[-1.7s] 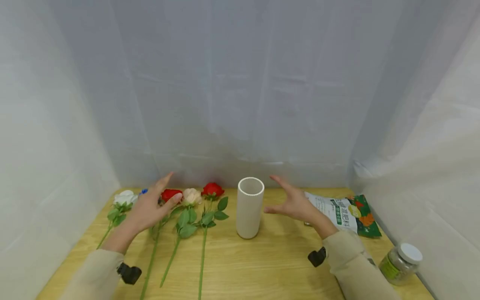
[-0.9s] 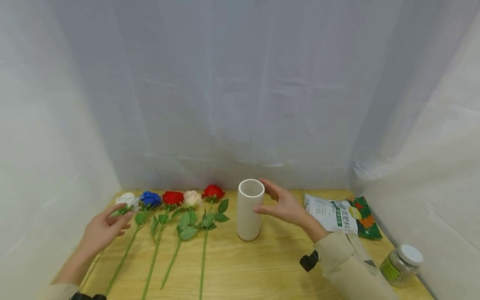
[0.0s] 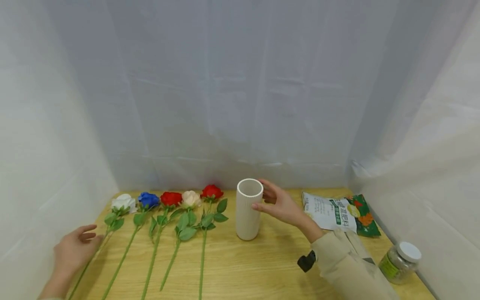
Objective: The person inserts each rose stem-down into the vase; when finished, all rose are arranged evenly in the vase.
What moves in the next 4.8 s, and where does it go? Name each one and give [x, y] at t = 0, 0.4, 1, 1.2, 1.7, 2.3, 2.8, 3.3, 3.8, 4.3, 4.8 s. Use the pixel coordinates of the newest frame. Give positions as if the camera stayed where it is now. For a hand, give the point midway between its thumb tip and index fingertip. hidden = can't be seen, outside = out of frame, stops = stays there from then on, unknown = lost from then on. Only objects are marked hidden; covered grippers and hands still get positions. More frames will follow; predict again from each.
white rose: [113, 223] [113, 224] [118, 201] [114, 190] [110, 167] [124, 149] [134, 136] [166, 137] [198, 140] [224, 149] [235, 156]
left hand: [98, 227] [102, 240] [110, 227] [112, 218] [132, 190] [153, 167] [167, 151] [193, 153] [216, 158] [230, 168] [238, 174]

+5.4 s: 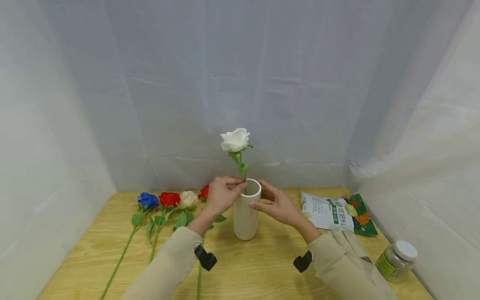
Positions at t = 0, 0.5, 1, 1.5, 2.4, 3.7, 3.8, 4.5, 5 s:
blue rose: [137, 222] [137, 222] [137, 222] [137, 222] [137, 222] [131, 224] [130, 225] [125, 215] [125, 182]
left hand: [241, 182] [239, 180] [205, 182] [160, 194] [125, 224] [125, 239] [125, 239] [124, 232] [134, 205]

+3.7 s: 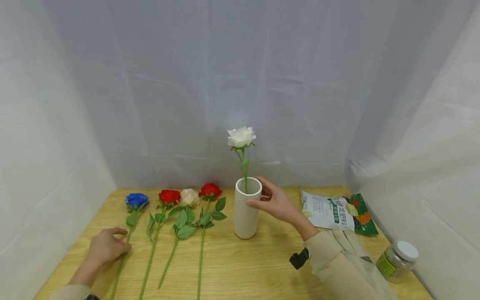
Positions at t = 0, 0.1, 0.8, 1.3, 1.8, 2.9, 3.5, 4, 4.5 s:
blue rose: [132, 222] [131, 223] [126, 213] [126, 179] [129, 161] [163, 131] [192, 134] [211, 139] [224, 146]
left hand: [126, 236] [126, 237] [125, 229] [135, 202] [146, 183] [187, 153] [209, 155] [222, 160] [230, 166]

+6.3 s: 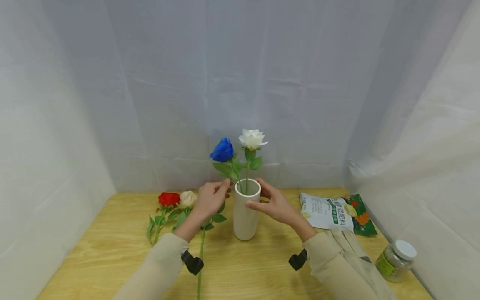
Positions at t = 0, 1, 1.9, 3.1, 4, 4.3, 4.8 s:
red rose with light green leaves: [160, 223] [160, 223] [160, 223] [152, 218] [141, 191] [137, 184] [130, 171]
left hand: [226, 183] [162, 203] [147, 227] [146, 229] [144, 209] [144, 197] [148, 183]

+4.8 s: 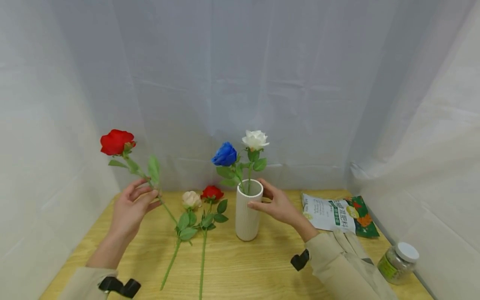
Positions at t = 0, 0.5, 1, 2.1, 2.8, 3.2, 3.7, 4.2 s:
red rose with light green leaves: [138, 170] [141, 154] [150, 138] [193, 135] [214, 144] [232, 150] [246, 155] [247, 166]
left hand: [151, 183] [157, 166] [169, 151] [207, 149] [222, 163] [232, 169] [239, 174] [241, 180]

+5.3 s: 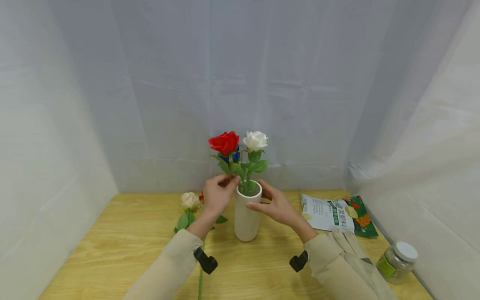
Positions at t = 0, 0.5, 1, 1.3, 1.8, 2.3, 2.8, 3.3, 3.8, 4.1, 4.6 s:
cream rose: [185, 220] [185, 220] [185, 220] [185, 220] [185, 220] [185, 220] [183, 228] [180, 227] [173, 209] [173, 196] [181, 178]
left hand: [232, 176] [230, 181] [206, 193] [195, 200] [178, 213] [174, 225] [177, 231] [175, 233] [169, 216] [171, 205] [181, 190]

